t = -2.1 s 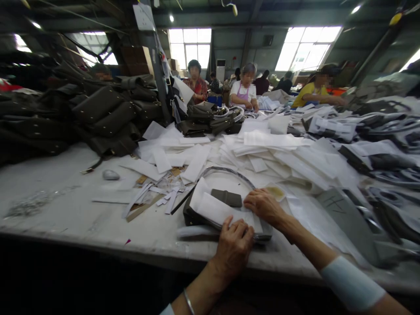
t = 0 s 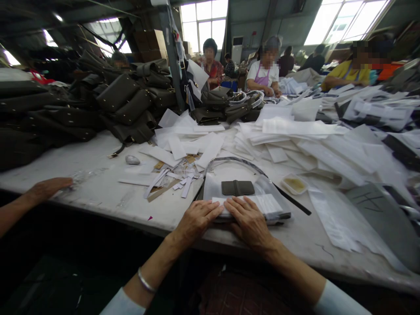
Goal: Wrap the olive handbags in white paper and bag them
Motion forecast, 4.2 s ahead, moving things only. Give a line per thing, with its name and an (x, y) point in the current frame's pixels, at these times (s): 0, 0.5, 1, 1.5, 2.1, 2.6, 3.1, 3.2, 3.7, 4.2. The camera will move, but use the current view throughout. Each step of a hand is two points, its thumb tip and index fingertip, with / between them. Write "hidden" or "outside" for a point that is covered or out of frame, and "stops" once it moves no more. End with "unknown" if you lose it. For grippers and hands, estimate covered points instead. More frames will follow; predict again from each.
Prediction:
thin translucent white paper strip: (329, 220) (329, 220) (329, 220) (329, 220) (329, 220) (329, 220) (329, 220) (329, 220) (338, 220) (208, 221)
left hand: (213, 219)/(222, 208) (214, 216)/(222, 209) (214, 215)/(221, 206) (213, 210)/(223, 199) (215, 214)/(228, 207) stops
right hand: (229, 219)/(223, 204) (231, 215)/(221, 206) (226, 215)/(221, 205) (226, 209)/(225, 204) (297, 185)/(293, 180) (348, 213)/(347, 213) (367, 228)/(364, 230) (371, 228)/(366, 232) (366, 237)/(367, 243) (218, 191)/(217, 192)

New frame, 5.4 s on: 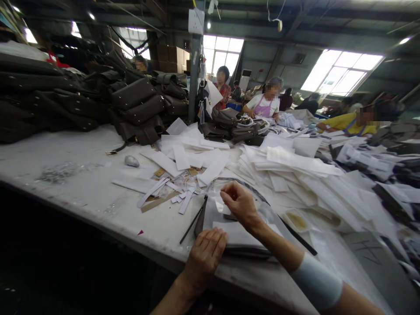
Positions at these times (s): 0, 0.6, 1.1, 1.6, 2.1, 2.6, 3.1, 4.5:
thin translucent white paper strip: (218, 199) (221, 198) (218, 184) (235, 283) outside (229, 217) (219, 216) (218, 211)
right hand: (221, 194)/(224, 197) (218, 188)/(222, 187) (225, 157)/(225, 155) outside/(259, 304) outside (224, 184)/(223, 185) unknown

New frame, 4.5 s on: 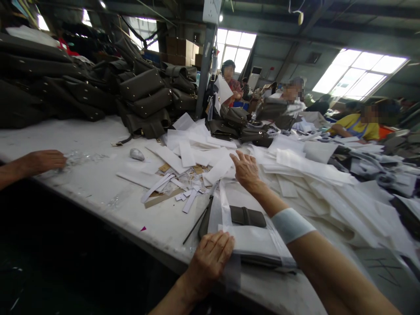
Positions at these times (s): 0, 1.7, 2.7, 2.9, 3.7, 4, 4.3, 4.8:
olive handbag with white wrapping: (247, 234) (249, 225) (255, 228) (259, 234) (262, 244) (262, 236) (260, 230) (263, 233)
thin translucent white paper strip: (226, 214) (207, 220) (224, 242) (231, 253) (235, 271) (233, 261) (236, 252) (241, 228)
left hand: (227, 252)/(235, 239) (200, 235)/(209, 219) (214, 239)/(226, 227) (220, 244)/(234, 232) (223, 253)/(241, 243) (229, 244)/(243, 236) (232, 243)/(245, 234) (234, 248)/(245, 237)

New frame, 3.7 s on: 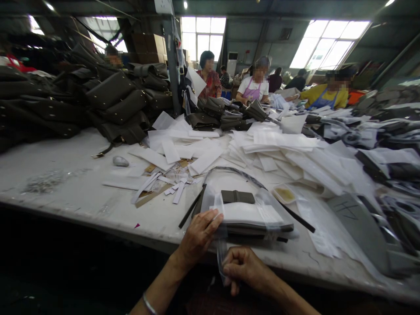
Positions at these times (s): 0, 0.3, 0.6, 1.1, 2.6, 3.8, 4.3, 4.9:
olive handbag with white wrapping: (243, 214) (242, 207) stops
thin translucent white paper strip: (222, 241) (220, 234) (222, 226) (221, 205) (225, 219) (225, 224) (225, 217) (222, 210)
left hand: (210, 229)/(223, 217) (215, 221)/(225, 212) (219, 220)/(228, 210) (220, 223)/(228, 212) (210, 231)/(225, 210) (216, 220)/(226, 214) (216, 220)/(227, 214) (222, 231)/(226, 218)
right hand: (221, 270)/(226, 272) (219, 267)/(224, 271) (217, 251)/(223, 255) (225, 206)/(222, 215) (235, 228)/(221, 213) (231, 257)/(222, 262) (232, 263)/(224, 264) (226, 219)/(221, 220)

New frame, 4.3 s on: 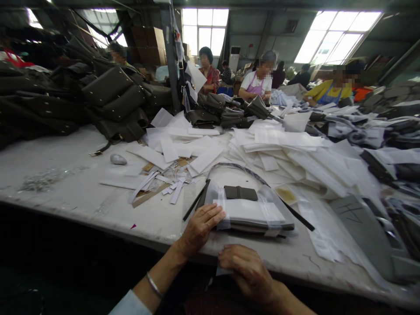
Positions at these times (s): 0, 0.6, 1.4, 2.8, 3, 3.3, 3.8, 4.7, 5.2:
thin translucent white paper strip: (223, 219) (220, 211) (217, 207) stops
small piece of clear tape: hidden hidden hidden hidden hidden outside (403, 239) (279, 219) (219, 209)
left hand: (214, 221)/(225, 215) (220, 233)/(224, 219) (218, 212)/(220, 215) unknown
right hand: (230, 267)/(221, 269) (224, 221)/(219, 222) (222, 206)/(224, 211) outside (412, 239)/(413, 251) outside (418, 243)/(417, 246) unknown

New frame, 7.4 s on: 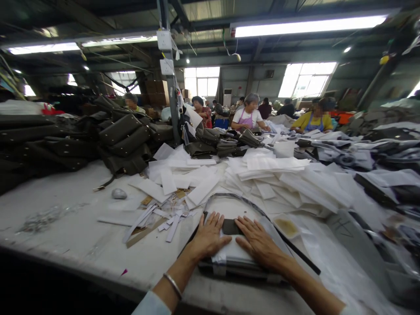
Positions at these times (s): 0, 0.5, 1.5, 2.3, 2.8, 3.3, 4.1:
white foam strip: (167, 180) (167, 180) (190, 165) (185, 176) stops
left hand: (230, 238)/(223, 218) (233, 256)/(227, 232) (190, 178)/(183, 167) (216, 199)/(219, 199) unknown
right hand: (236, 240)/(234, 223) (231, 245)/(230, 227) (224, 251)/(223, 231) (222, 241)/(219, 231) unknown

